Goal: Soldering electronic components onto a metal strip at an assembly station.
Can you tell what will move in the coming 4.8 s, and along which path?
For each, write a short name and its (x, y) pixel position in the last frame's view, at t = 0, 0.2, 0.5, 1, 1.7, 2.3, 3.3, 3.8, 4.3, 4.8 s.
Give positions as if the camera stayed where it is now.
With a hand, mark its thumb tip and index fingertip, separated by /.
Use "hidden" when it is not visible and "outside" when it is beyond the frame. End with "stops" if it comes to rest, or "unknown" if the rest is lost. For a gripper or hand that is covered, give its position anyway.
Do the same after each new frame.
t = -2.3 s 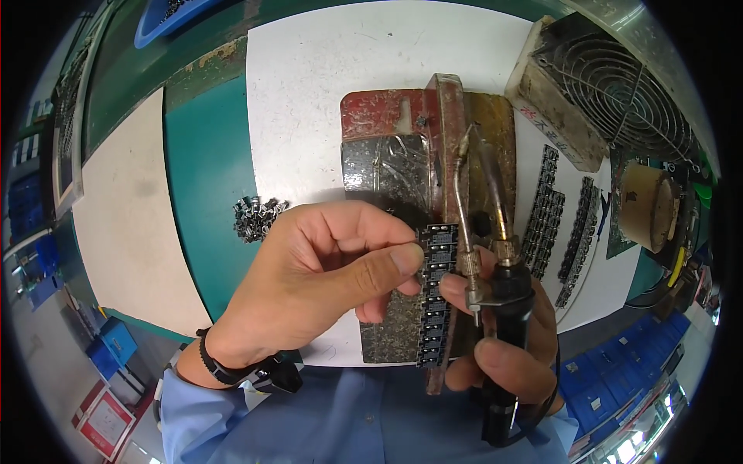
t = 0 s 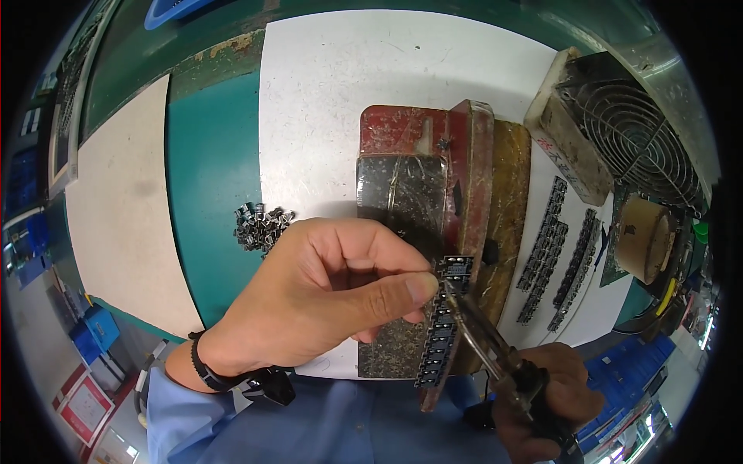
black-handled soldering iron with feed tube: (528, 383) (534, 386) (527, 386) (561, 392) (621, 359) (527, 381) (532, 382) (561, 388) (640, 338) (557, 338)
left hand: (420, 286)/(427, 282) (420, 292)/(426, 287) (430, 289)/(425, 282) (431, 288)/(426, 287) (409, 256)/(411, 271) (425, 284)/(425, 291) (426, 285)/(420, 287) (435, 281)/(427, 287) (395, 263)/(399, 280) (402, 248)/(416, 275)
right hand: (533, 409)/(503, 432) (558, 426)/(532, 447) (535, 395)/(494, 416) (614, 376)/(585, 340) (613, 434)/(638, 370) outside/(563, 392) (530, 446)/(574, 373) (524, 430)/(592, 408) (643, 353)/(650, 325) (501, 420)/(555, 372)

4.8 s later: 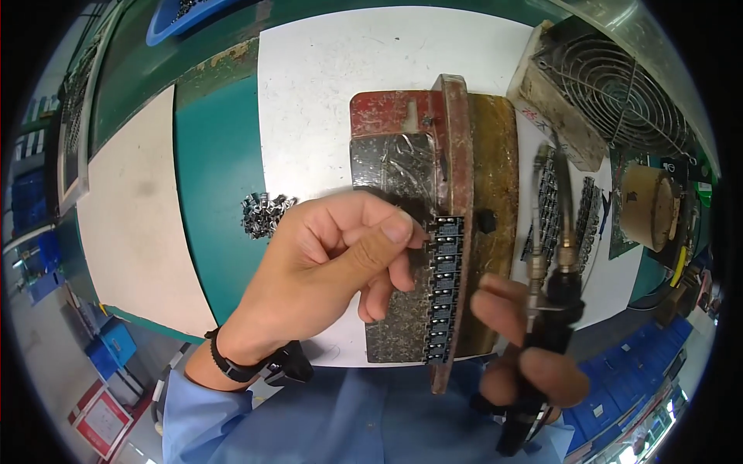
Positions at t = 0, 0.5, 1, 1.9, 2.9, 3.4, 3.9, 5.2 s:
black-handled soldering iron with feed tube: (561, 296) (561, 316) (554, 356) (518, 315) (531, 280) (527, 287) (521, 279) (520, 286)
small metal electronic component: hidden hidden hidden (424, 359) (418, 324) (418, 340) stops
left hand: (395, 216)/(413, 246) (214, 244)/(219, 258) (281, 249)/(259, 250) (410, 352)/(419, 350) (397, 317)/(415, 313) (405, 337)/(414, 324) (403, 340)/(411, 323) (403, 333)/(407, 318)
right hand: (513, 390)/(563, 331) (494, 373)/(534, 359) (492, 413)/(526, 389) (425, 360)/(468, 383) (424, 351)/(458, 351) (428, 353)/(477, 352) (435, 347)/(460, 348) (463, 360)/(464, 319)

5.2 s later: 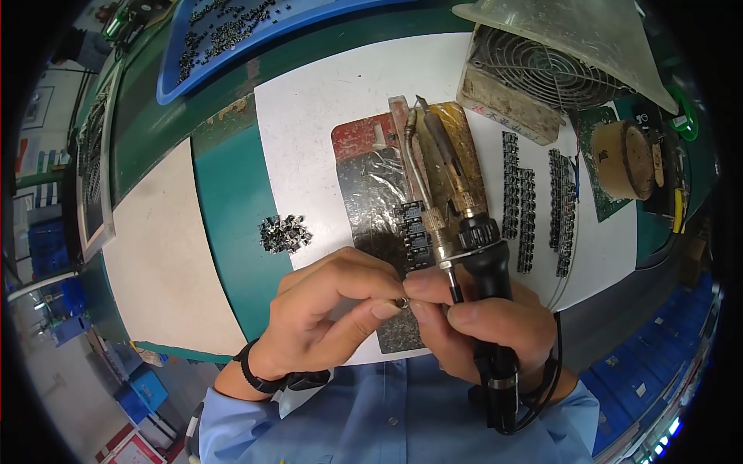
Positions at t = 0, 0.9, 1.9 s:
black-handled soldering iron with feed tube: (482, 245) (488, 243) (535, 251)
small metal electronic component: (403, 303) (403, 306) (406, 240)
left hand: (394, 306)/(393, 289) (397, 311)/(393, 292) (397, 245)/(403, 253)
right hand: (450, 321)/(435, 278) (429, 326)/(441, 300) (468, 346)/(508, 304)

